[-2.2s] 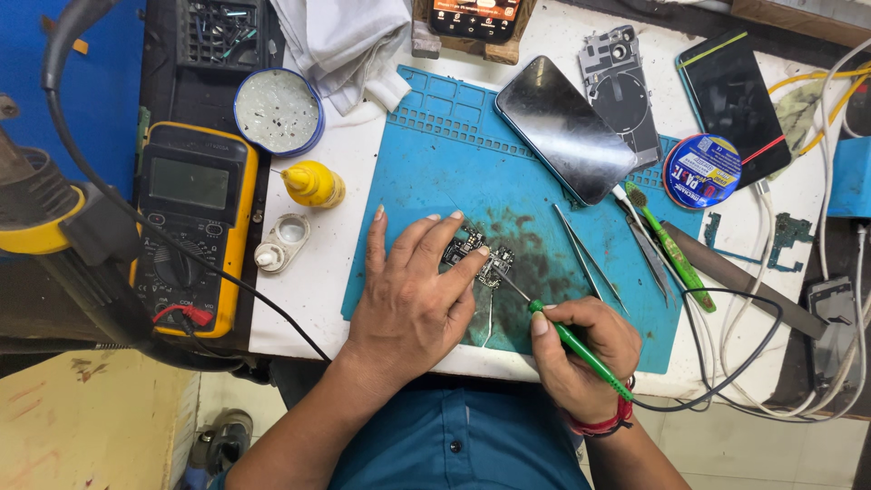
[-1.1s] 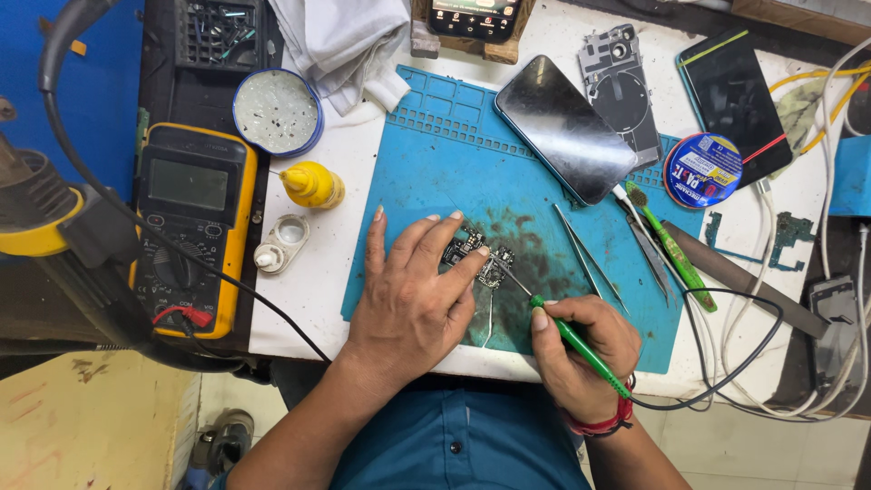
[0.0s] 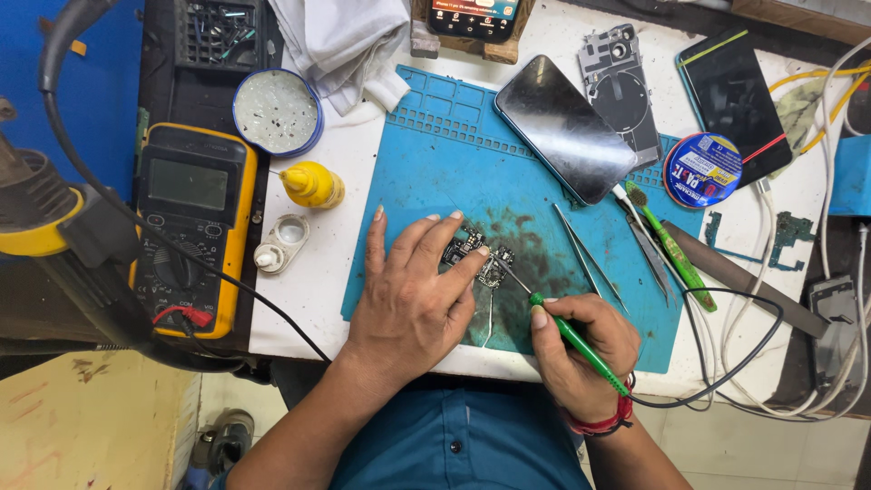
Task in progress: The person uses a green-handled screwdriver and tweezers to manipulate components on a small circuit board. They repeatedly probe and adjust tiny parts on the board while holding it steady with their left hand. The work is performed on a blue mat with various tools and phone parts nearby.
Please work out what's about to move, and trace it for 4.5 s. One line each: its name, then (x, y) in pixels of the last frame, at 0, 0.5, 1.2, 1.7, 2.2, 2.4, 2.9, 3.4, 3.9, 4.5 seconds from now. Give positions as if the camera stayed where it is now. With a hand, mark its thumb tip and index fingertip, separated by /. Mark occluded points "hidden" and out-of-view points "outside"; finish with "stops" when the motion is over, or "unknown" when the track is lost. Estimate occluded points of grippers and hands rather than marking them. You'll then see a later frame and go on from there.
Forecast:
left hand: (467, 290)/(482, 253) (466, 292)/(482, 252) (467, 292)/(482, 253) (467, 291)/(483, 252) (488, 291)/(466, 235) (500, 297)/(462, 228) (486, 303)/(471, 234) stops

